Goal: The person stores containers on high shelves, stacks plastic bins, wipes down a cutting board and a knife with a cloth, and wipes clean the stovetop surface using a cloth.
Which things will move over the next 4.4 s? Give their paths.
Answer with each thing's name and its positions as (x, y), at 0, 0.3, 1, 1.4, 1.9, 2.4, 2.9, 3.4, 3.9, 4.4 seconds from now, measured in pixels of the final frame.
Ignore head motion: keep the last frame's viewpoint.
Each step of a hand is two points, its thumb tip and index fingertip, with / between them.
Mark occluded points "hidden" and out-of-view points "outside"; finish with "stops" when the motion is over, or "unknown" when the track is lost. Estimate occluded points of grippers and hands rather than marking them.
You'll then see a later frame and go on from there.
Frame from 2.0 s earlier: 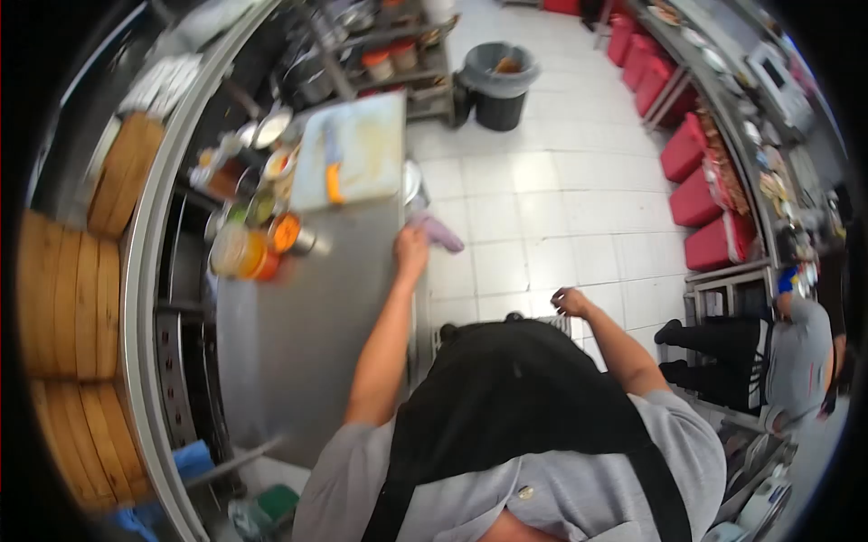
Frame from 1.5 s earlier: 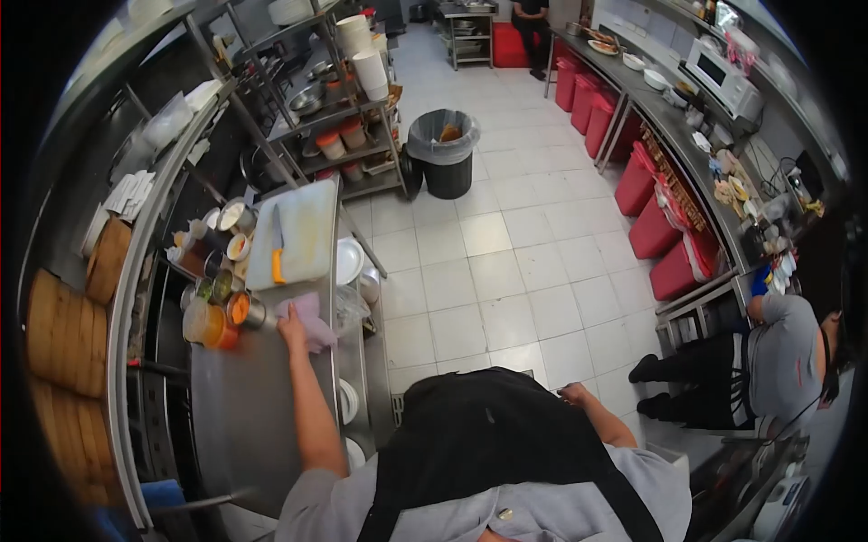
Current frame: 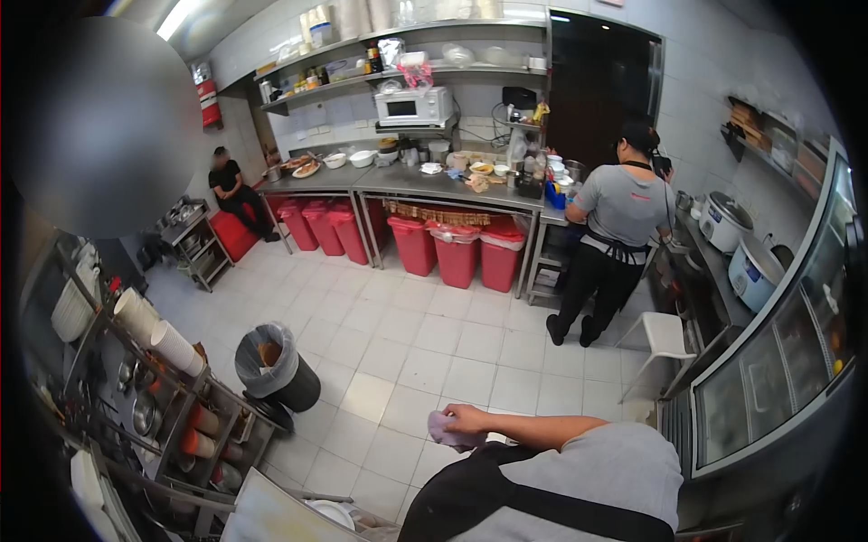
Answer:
purple cloth: hidden hidden (270, 536) outside (264, 529) outside (264, 533) (285, 541) (253, 530) outside

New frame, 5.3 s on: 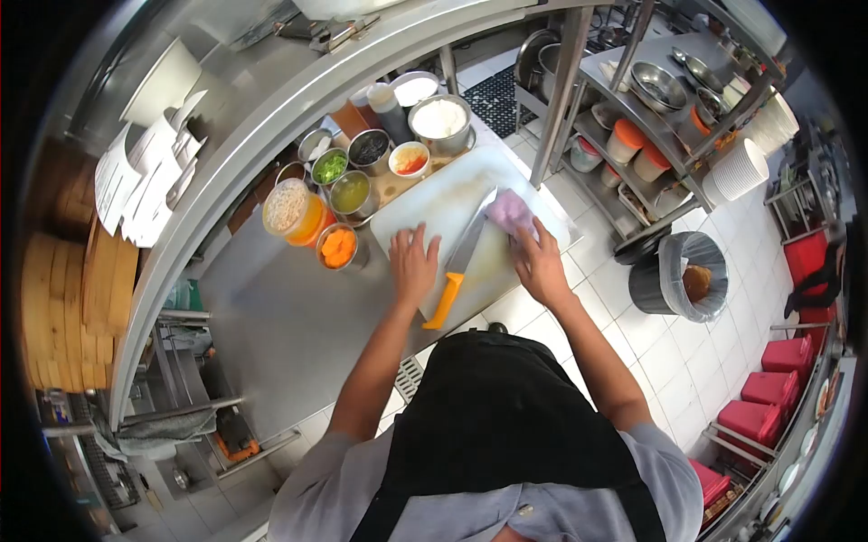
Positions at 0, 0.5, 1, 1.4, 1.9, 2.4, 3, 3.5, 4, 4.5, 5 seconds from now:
left hand: (440, 241)/(424, 225) (448, 178)/(422, 170) (445, 255)/(445, 251) (428, 369)/(424, 366) (387, 489)/(383, 483) (366, 541)/(371, 541) (308, 525)/(308, 523) (265, 500)/(265, 497) (221, 466)/(220, 460) (194, 420)/(197, 417) (175, 377)/(180, 376)
right hand: (523, 261)/(522, 230) (546, 335)/(559, 306) (522, 313)/(519, 294) (439, 356)/(431, 352) (386, 464)/(386, 469) (366, 507)/(369, 507) (297, 482)/(304, 483) (254, 475)/(259, 477) (265, 427)/(268, 422) (195, 348)/(199, 348) (176, 328)/(181, 327)

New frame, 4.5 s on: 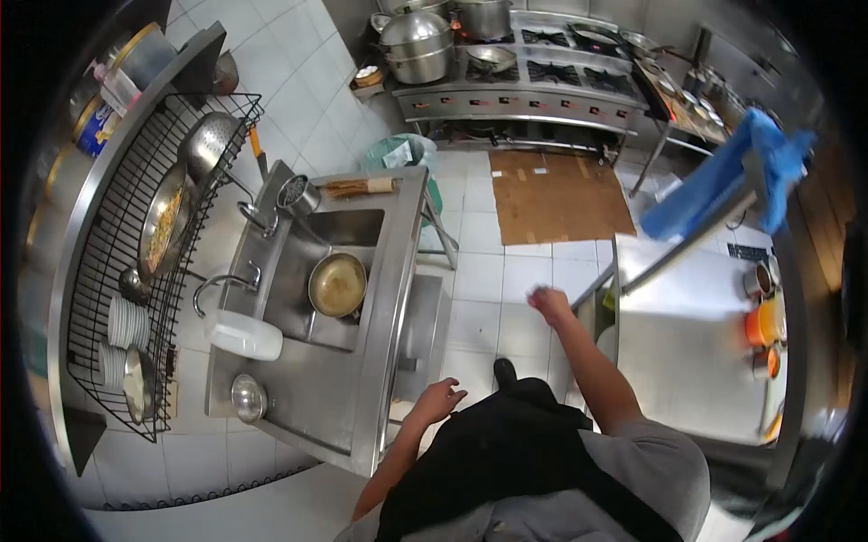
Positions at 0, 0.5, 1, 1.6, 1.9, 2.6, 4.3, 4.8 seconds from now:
left hand: (465, 393)/(456, 384) (476, 302)/(470, 303) (489, 199)/(489, 203) (534, 130)/(537, 136) (541, 100)/(543, 105) outside unknown
right hand: (530, 289)/(529, 292) (492, 228)/(492, 231) (588, 311)/(584, 315) (577, 238)/(577, 239) (573, 174)/(575, 176) (577, 166)/(578, 170) unknown

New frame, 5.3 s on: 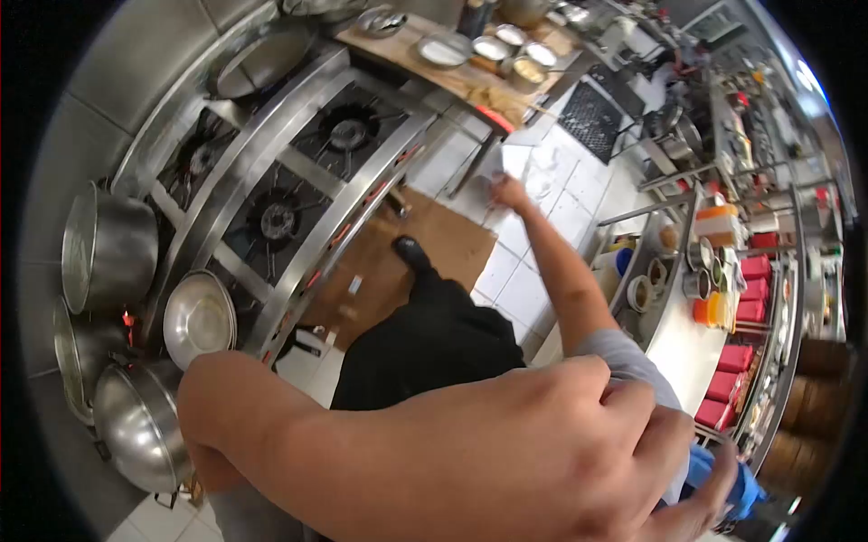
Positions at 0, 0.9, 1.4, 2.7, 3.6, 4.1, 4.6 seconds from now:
yellow cloth: (496, 102) (420, 79) (327, 161) (266, 177) (297, 130) (225, 199) (285, 137)
left hand: (618, 471)/(621, 453) (369, 365)/(370, 372) (309, 316)/(316, 317) (344, 374)/(349, 376) (322, 371)/(326, 372) (317, 369)/(323, 371) (334, 301)/(338, 305)
right hand: (487, 191)/(489, 185) (435, 81)/(431, 70) (332, 157)/(329, 146) (279, 177)/(265, 178) (303, 132)/(302, 130) (239, 199)/(228, 201) (296, 134)/(285, 138)

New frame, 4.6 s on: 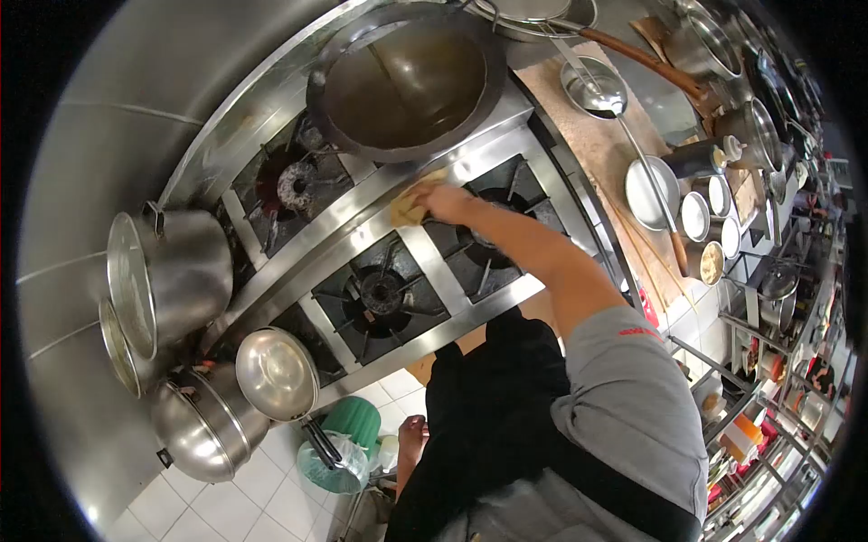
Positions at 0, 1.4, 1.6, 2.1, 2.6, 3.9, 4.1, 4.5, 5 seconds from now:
yellow cloth: (415, 201) (356, 199) (277, 262) (323, 212) (397, 167) (375, 217) (318, 265) (335, 226) (375, 177)
left hand: (422, 418)/(423, 416) (406, 458)/(408, 456) (423, 466)/(422, 464) (399, 454)/(402, 452) (401, 462)/(405, 460) (382, 456)/(388, 455) (394, 461)/(398, 459) (378, 452)/(380, 451) (360, 430)/(365, 429)
right hand: (432, 206)/(415, 203) (348, 226)/(344, 213) (282, 287)/(276, 278) (334, 233)/(327, 221) (389, 176)/(406, 173) (352, 205)/(349, 206) (304, 256)/(299, 255) (334, 242)/(332, 232) (393, 190)/(385, 167)

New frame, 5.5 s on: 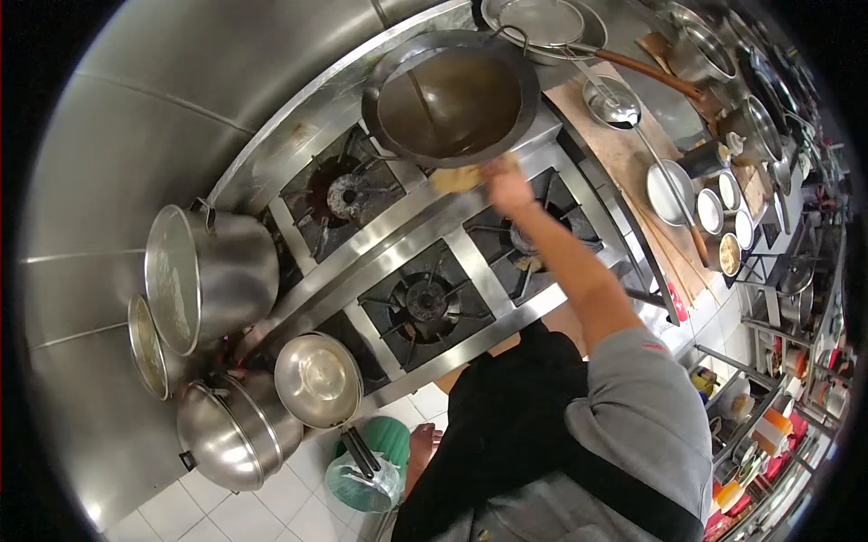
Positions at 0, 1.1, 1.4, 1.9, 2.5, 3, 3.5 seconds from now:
yellow cloth: (461, 178) (535, 87) (524, 75) (551, 149) (597, 199) (541, 302) (557, 300)
left hand: (431, 426)/(437, 426) (459, 388)/(459, 391) (475, 393)/(475, 399) (461, 410)/(460, 412) (466, 386)/(464, 388) (440, 407)/(438, 407) (422, 445)/(423, 445)
right hand: (492, 185)/(485, 175) (534, 111)/(527, 96) (517, 97)/(510, 80) (561, 173)/(549, 157) (604, 222)/(595, 202) (532, 332)/(531, 312) (529, 330)/(532, 309)

